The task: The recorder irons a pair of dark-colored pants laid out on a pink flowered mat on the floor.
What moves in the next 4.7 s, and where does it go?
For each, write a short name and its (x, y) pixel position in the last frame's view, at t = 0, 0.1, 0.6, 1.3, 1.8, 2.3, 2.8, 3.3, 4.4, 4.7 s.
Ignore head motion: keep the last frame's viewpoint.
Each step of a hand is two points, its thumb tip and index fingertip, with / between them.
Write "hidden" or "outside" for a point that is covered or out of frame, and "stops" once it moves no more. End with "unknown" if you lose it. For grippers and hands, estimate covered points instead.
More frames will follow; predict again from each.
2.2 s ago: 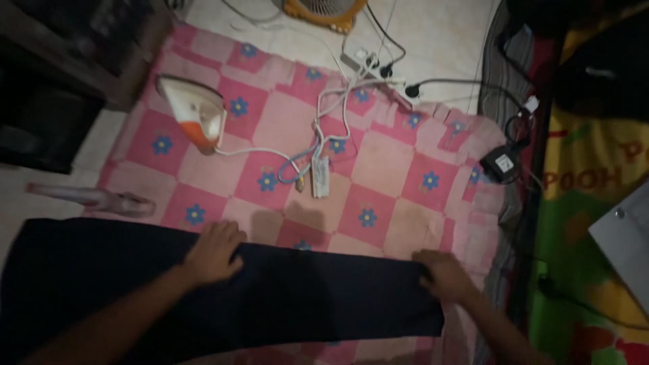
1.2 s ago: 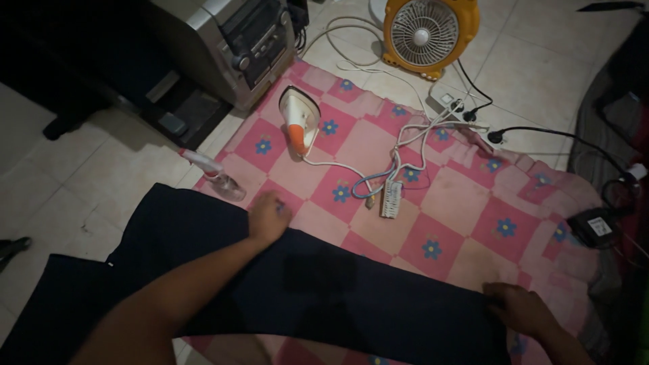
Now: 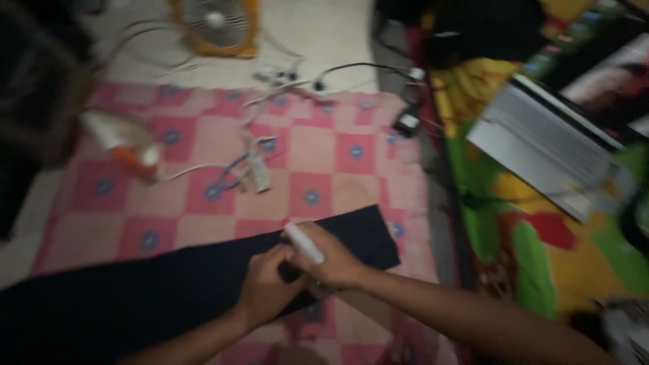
white and orange clothes iron: (124, 145) (124, 145) (124, 145) (124, 145) (124, 145) (124, 145) (124, 145) (124, 145) (124, 145) (132, 133)
clear spray bottle with white and pink trigger: (310, 259) (322, 255) (362, 265) (345, 261) (401, 249) (369, 250) (391, 239) (288, 274) (369, 186) (343, 120)
left hand: (306, 271)/(300, 253) (310, 276)/(303, 259) (255, 254)/(253, 244) (173, 339)/(168, 301) (167, 341)/(159, 287) (163, 337)/(155, 287) (157, 331)/(150, 288) (136, 340)/(128, 300) (149, 189)/(108, 177) (149, 152)/(138, 146)
right hand: (289, 257)/(286, 235) (303, 251)/(299, 233) (348, 267)/(337, 251) (312, 256)/(315, 260) (379, 246)/(375, 242) (345, 253)/(350, 245) (366, 238)/(366, 235) (261, 286)/(271, 280) (356, 189)/(355, 182) (328, 125)/(333, 112)

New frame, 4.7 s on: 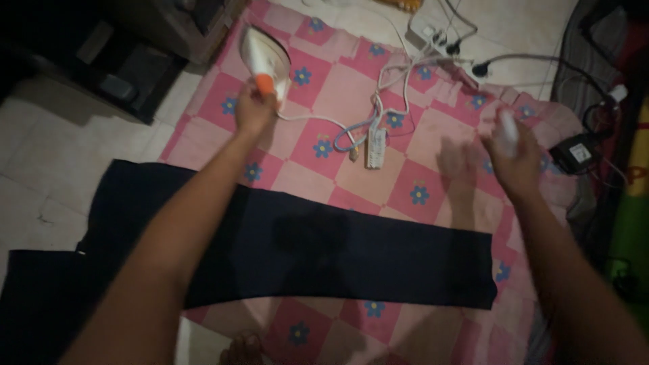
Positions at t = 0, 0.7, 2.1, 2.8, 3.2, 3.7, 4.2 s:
white and orange clothes iron: (266, 69) (268, 73) (548, 205) outside (627, 232) (458, 316) (495, 302)
clear spray bottle with white and pink trigger: (504, 142) (476, 150) hidden (504, 166) stops
white and blue iron power cord: (345, 136) (345, 136) (345, 136) (403, 209) (352, 210) (348, 245) (362, 217)
left hand: (274, 94)/(266, 84) (267, 83)/(265, 76) (427, 281)/(451, 270) (420, 241)/(412, 235) (371, 240)/(359, 228) (364, 311)/(358, 299) (327, 296)/(354, 276)
right hand: (483, 141)/(497, 127) (473, 148)/(517, 111) (600, 227)/(588, 191) outside (640, 225)/outside (447, 307)/(456, 282) (495, 293)/(505, 267)

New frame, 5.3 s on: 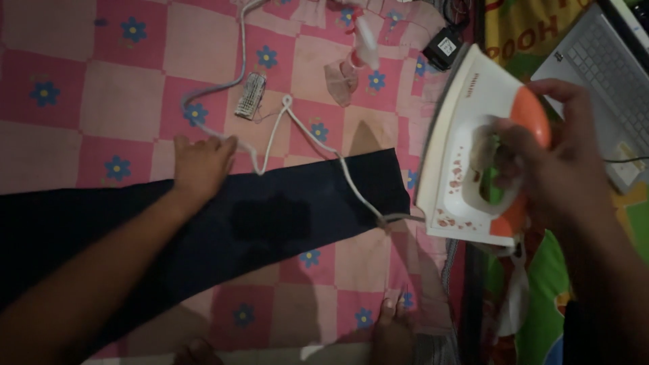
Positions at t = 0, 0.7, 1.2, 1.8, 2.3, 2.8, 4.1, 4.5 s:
white and orange clothes iron: (484, 152) (486, 125) (624, 66) (427, 126) (369, 193) (368, 189) (439, 142) (375, 199)
white and blue iron power cord: (248, 152) (275, 177) stops
left hand: (231, 160)/(229, 141) (320, 224)/(328, 214) (372, 191)/(365, 175) (405, 250)/(414, 222) (406, 259)/(407, 242) (412, 264)/(413, 246) (393, 232)/(401, 219) (396, 280)/(411, 277)
right hand: (502, 130)/(534, 93) (531, 108)/(541, 86) (385, 307)/(391, 297) (445, 144)/(443, 111) (367, 204)/(350, 183) (366, 201)/(348, 181) (433, 146)/(434, 105) (375, 206)/(363, 181)

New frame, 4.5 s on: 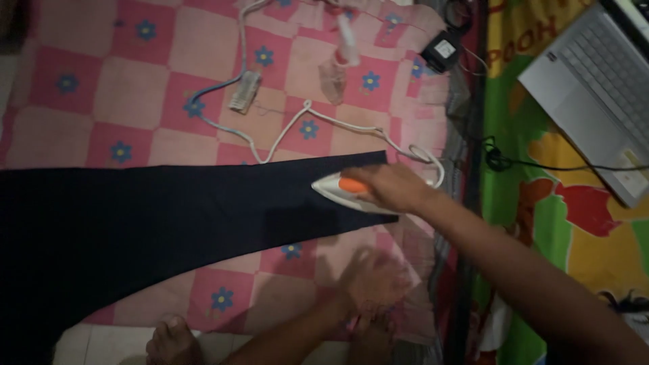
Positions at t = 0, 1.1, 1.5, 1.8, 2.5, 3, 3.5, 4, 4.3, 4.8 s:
white and orange clothes iron: (357, 191) (369, 193) (364, 198) (361, 198) (355, 201) (354, 200) (353, 201) (355, 201) (354, 202) (351, 205)
left hand: (377, 275)/(393, 273) (190, 214)/(175, 189) stops
right hand: (356, 197)/(346, 173) (374, 203)/(375, 181) (370, 208)/(367, 186) (368, 206)/(364, 184) (369, 212)/(359, 191) (363, 208)/(357, 189) (347, 187)/(357, 189) (363, 206)/(364, 186) (361, 212)/(362, 188) (354, 210)/(354, 186)

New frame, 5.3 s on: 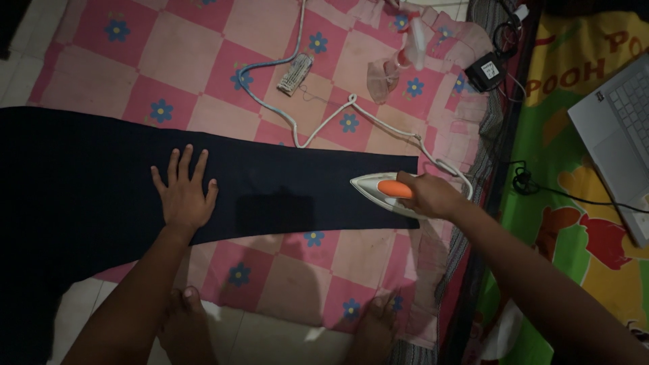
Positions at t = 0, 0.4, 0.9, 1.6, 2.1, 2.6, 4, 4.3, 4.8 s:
white and orange clothes iron: (394, 194) (393, 192) (378, 201) (374, 186) (388, 174) (375, 203) (385, 175) (384, 180) (378, 191)
left hand: (213, 182)/(202, 152) (214, 181)/(202, 151) (212, 179)/(201, 150) (208, 180)/(198, 150) (207, 180)/(196, 150) (206, 183)/(196, 152) (334, 229)/(337, 213) (363, 249)/(373, 218) (222, 260)/(250, 252)
right hand: (400, 201)/(399, 184) (395, 206)/(398, 182) (376, 213)/(378, 190) (371, 193)/(377, 174) (385, 176)/(394, 158) (378, 211)/(375, 188) (381, 179)/(395, 165) (382, 187)/(394, 171) (378, 200)/(384, 180)

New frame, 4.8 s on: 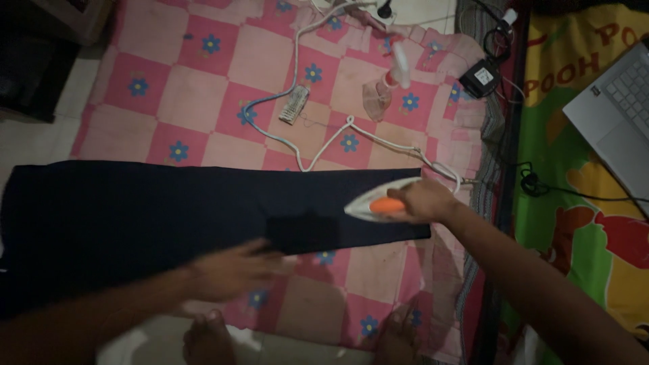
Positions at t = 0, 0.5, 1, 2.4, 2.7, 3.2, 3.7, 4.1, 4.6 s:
white and orange clothes iron: (387, 204) (377, 204) (386, 199) (391, 220) (400, 215) (407, 204) (339, 230) (352, 210) (357, 215)
left hand: (246, 284)/(271, 275) (193, 219)/(202, 183) (223, 210)/(215, 170) (216, 229)/(219, 189) stops
right hand: (387, 213)/(392, 193) (373, 216)/(378, 197) (378, 205)/(384, 190) (393, 237)/(396, 215) (400, 229)/(407, 211) (400, 204)/(417, 191) (334, 245)/(344, 222) (341, 213)/(356, 198) (351, 220)/(362, 203)

